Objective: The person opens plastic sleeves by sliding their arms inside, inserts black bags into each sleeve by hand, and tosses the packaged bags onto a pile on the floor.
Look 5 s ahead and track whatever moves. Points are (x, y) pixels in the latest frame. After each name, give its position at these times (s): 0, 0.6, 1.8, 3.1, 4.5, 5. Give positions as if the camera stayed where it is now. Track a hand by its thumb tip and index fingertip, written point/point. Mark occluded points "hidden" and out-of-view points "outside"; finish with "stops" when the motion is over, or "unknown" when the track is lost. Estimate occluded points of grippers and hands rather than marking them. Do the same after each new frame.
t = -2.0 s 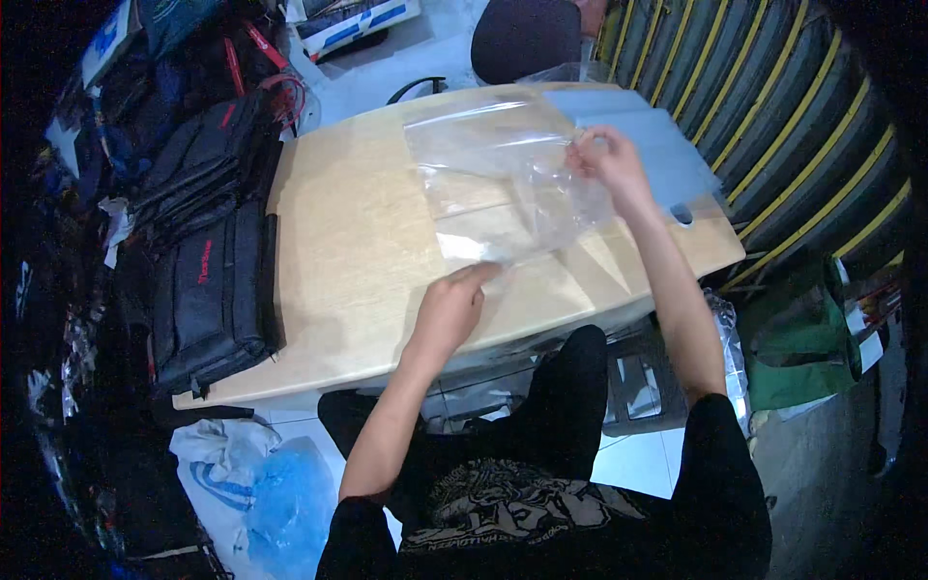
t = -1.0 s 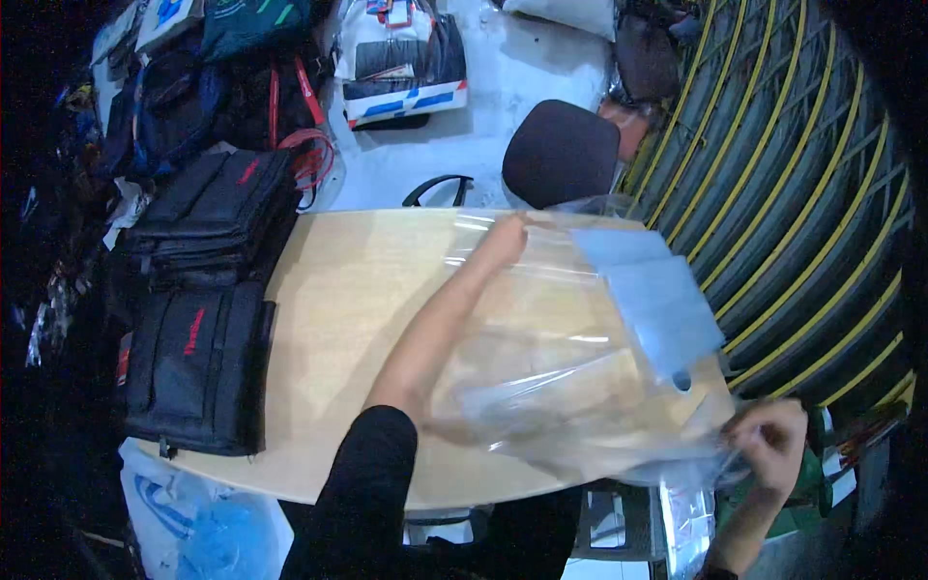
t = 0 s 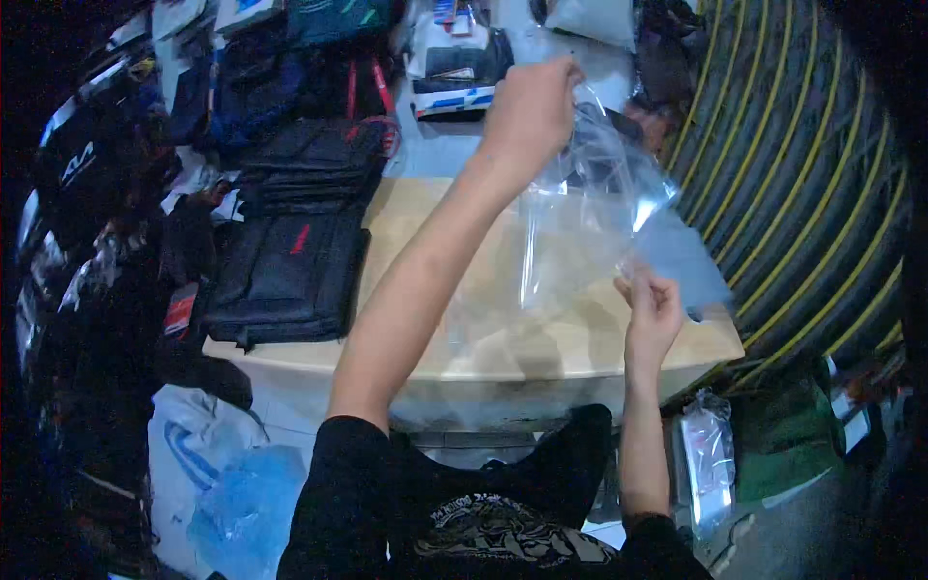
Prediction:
clear plastic sleeve: (573, 232) (609, 333) (653, 293) (553, 298) (534, 285) (509, 290)
left hand: (566, 80)/(572, 79) (746, 389)/(737, 372) (620, 379)/(647, 355) (523, 242)/(509, 228) (524, 313)/(512, 284) (494, 426)/(512, 405)
right hand: (646, 274)/(643, 270) (612, 289)/(611, 259) (685, 154)/(641, 150) (606, 169)/(556, 162) (501, 229)/(518, 215) (489, 454)/(438, 431)

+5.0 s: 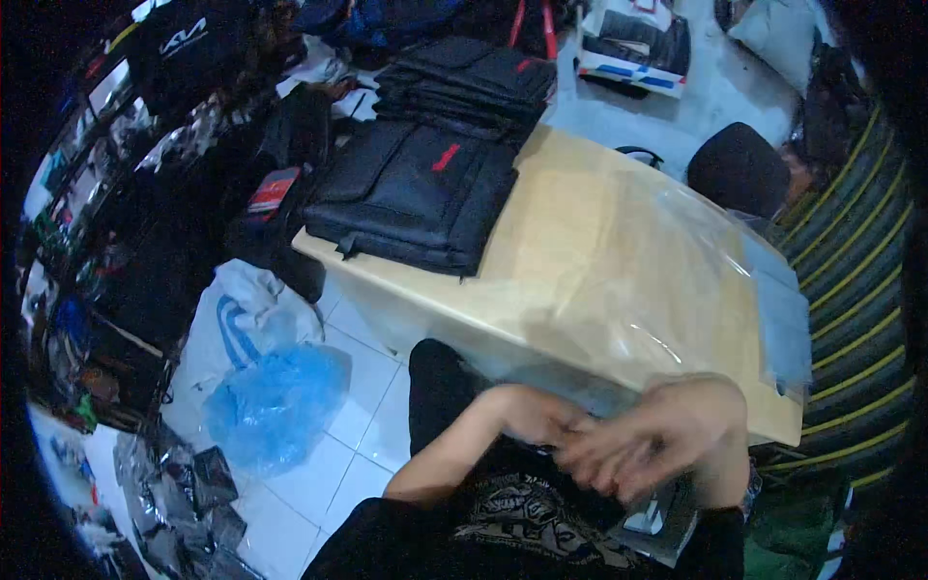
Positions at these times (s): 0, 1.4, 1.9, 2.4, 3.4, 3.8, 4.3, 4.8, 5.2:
clear plastic sleeve: (631, 283) (631, 283) (631, 283) (631, 283) (631, 283) (658, 269) (661, 266) (623, 248) (635, 270)
black bag with red logo: (410, 191) (369, 374) (387, 379) (362, 321) (632, 456) (651, 431) (688, 410) (629, 362) (622, 375)
left hand: (593, 427)/(612, 409) (324, 433)/(302, 387) (349, 414)/(326, 396) (379, 421)/(323, 396) (564, 341)/(567, 297) (631, 298)/(640, 287) (671, 330)/(680, 314) (596, 337)/(596, 329) (586, 342)/(589, 333)
right hand: (607, 470)/(564, 428) (430, 346)/(433, 311) (448, 388)/(459, 353) (419, 415)/(431, 348) (644, 499)/(654, 441) (667, 484)/(658, 424) (676, 397)/(708, 359) (700, 360)/(677, 358) (642, 489)/(615, 461)

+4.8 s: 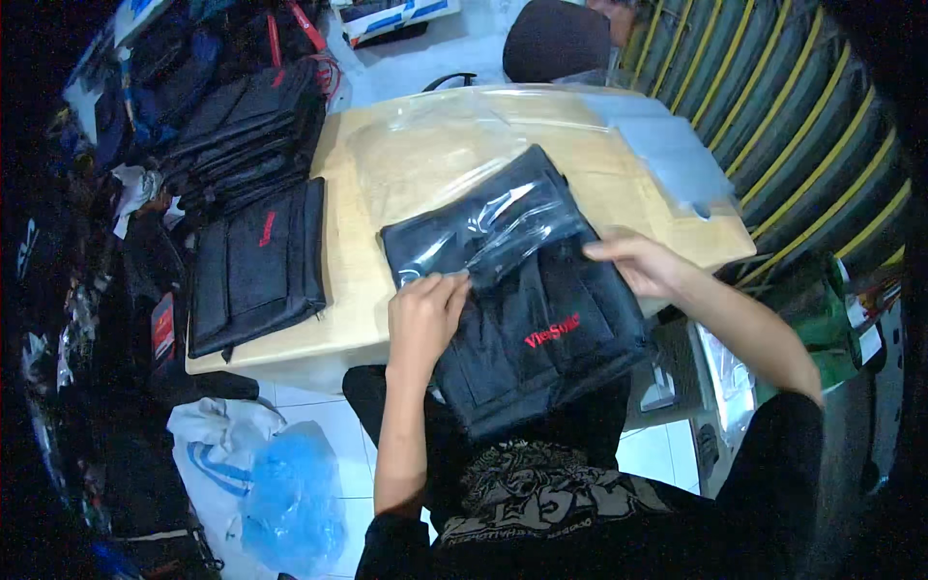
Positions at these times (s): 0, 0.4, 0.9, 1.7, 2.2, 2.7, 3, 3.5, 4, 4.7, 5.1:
clear plastic sleeve: (457, 181) (480, 194) (493, 230) (480, 273) (490, 272) (484, 275) (484, 270) (480, 278) (483, 276) (481, 275) (481, 283)
black bag with red logo: (515, 290) (514, 306) (513, 248) (473, 221) (481, 224) (475, 234) (475, 226) (473, 237) stops
left hand: (467, 286)/(462, 278) (462, 296)/(458, 286) (506, 334)/(518, 311) (441, 428)/(446, 393) (411, 227)/(401, 204) (437, 156)/(416, 145) (451, 209)/(432, 177) (396, 359)/(373, 339) (406, 354)/(413, 360) (403, 345)/(414, 352) (446, 421)/(447, 411)
right hand: (589, 244)/(566, 255) (609, 400)/(567, 386) (552, 314)/(535, 309) (555, 362)/(545, 333) (555, 187)/(552, 168) (471, 150)/(491, 137) (504, 212)/(502, 174) (606, 305)/(607, 299) (586, 310)/(579, 318) (600, 299)/(585, 304) (596, 354)/(581, 341)

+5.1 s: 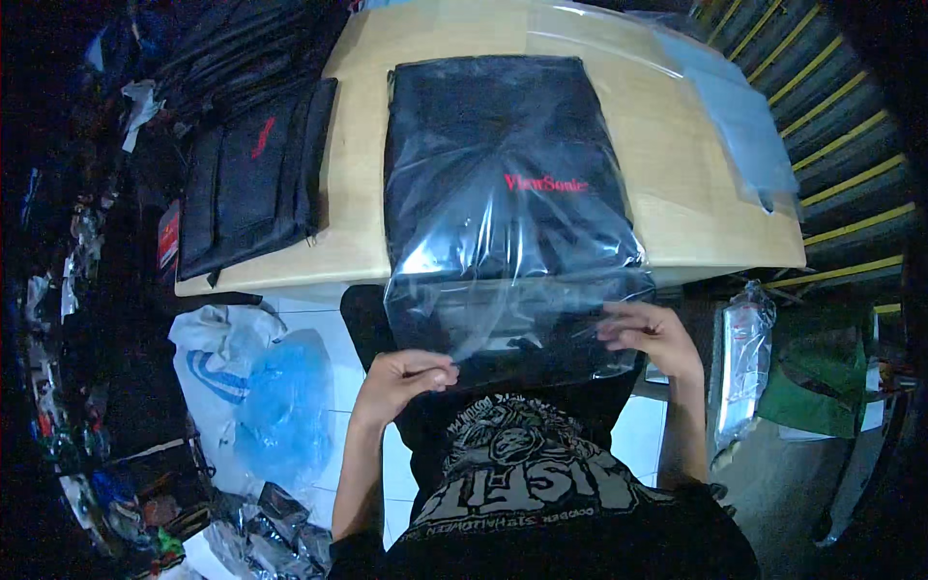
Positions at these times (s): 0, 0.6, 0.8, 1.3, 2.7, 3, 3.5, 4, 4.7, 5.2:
clear plastic sleeve: (508, 217) (511, 233) (509, 233) (503, 251) (527, 266) (525, 267) (527, 235) (520, 251) (338, 410) (330, 486)
black bag with red logo: (505, 167) (507, 179) (507, 180) (507, 185) (522, 192) (519, 188) (522, 178) (511, 209) (298, 406) (314, 499)
left hand: (442, 373)/(445, 360) (438, 374)/(441, 346) (428, 386)/(432, 371) (425, 398)/(432, 385) (438, 442)/(447, 378) (428, 451)/(445, 389) (430, 303)/(441, 307) (436, 296)/(440, 290) (332, 520)/(330, 505) (338, 566)/(333, 558)
right hand: (622, 331)/(608, 310) (613, 384)/(601, 359) (620, 395)/(613, 363) (652, 393)/(659, 388) (703, 396)/(717, 401) (688, 410)/(698, 413) (643, 276)/(630, 278) (650, 261)/(632, 264) (312, 394)/(323, 387) (256, 492)/(268, 490)

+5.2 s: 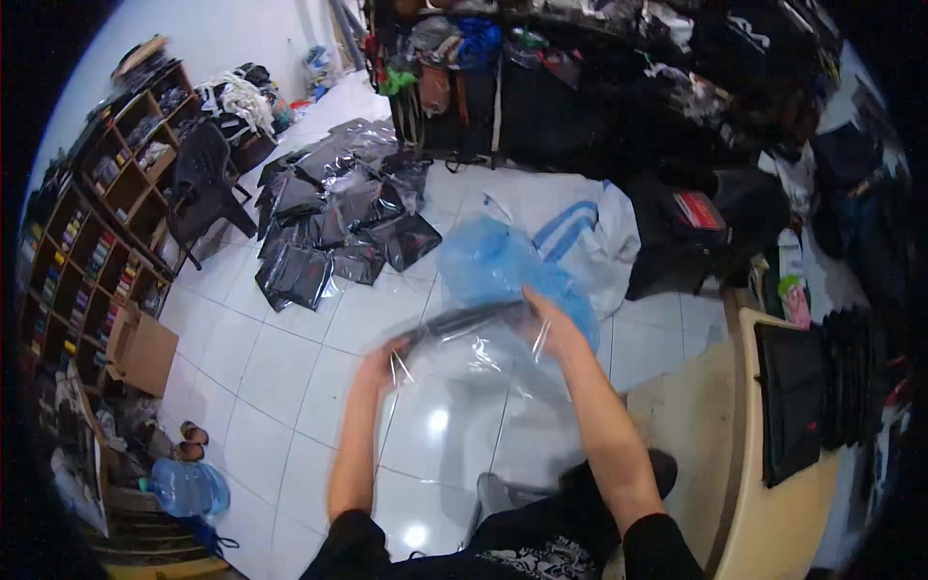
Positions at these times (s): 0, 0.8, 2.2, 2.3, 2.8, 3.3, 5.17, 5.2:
clear plastic sleeve: (476, 348) (388, 251) hidden hidden hidden hidden hidden hidden
black bag with red logo: (464, 322) (388, 251) hidden hidden hidden hidden hidden hidden
left hand: (399, 340)/(406, 334) (374, 254)/(361, 255) outside outside outside (774, 575)/(769, 576) outside outside
right hand: (534, 294)/(522, 303) (685, 352)/(675, 337) outside outside outside outside unknown

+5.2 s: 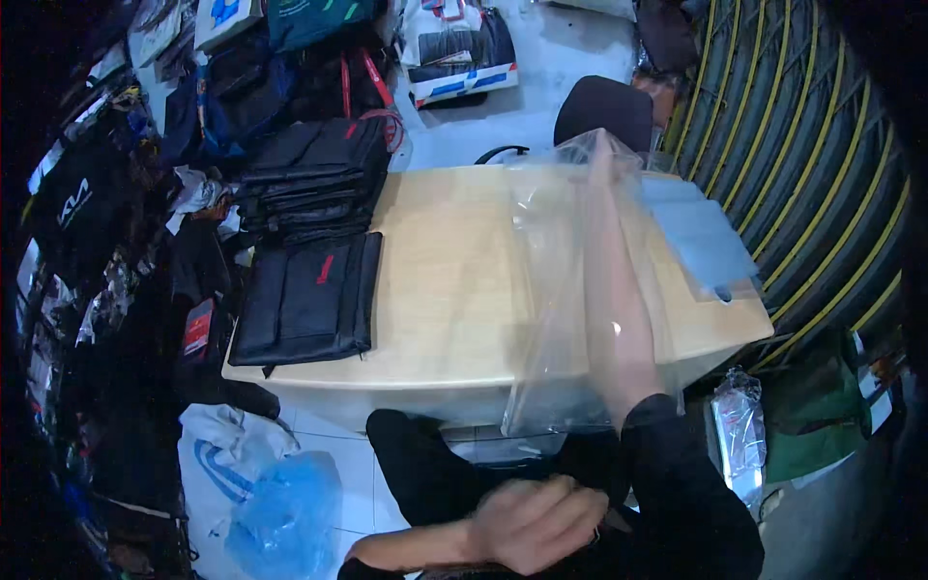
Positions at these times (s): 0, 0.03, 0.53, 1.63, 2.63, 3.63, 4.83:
clear plastic sleeve: (587, 290) (582, 280) (556, 311) (536, 282) (558, 268) stops
black bag with red logo: (307, 300) (307, 300) (307, 300) (307, 300) (285, 315) (347, 427) (502, 389)
left hand: (577, 478)/(598, 450) (587, 487)/(607, 461) (524, 250)/(507, 235) (516, 214)/(512, 202) (308, 384)/(305, 381) (319, 476)/(303, 461) (415, 517)/(416, 520)
right hand: (599, 140)/(618, 157) (598, 136)/(618, 155) (567, 152)/(561, 169) (518, 225)/(557, 199) (331, 362)/(315, 312) (383, 440)/(375, 396) (517, 450)/(493, 384)

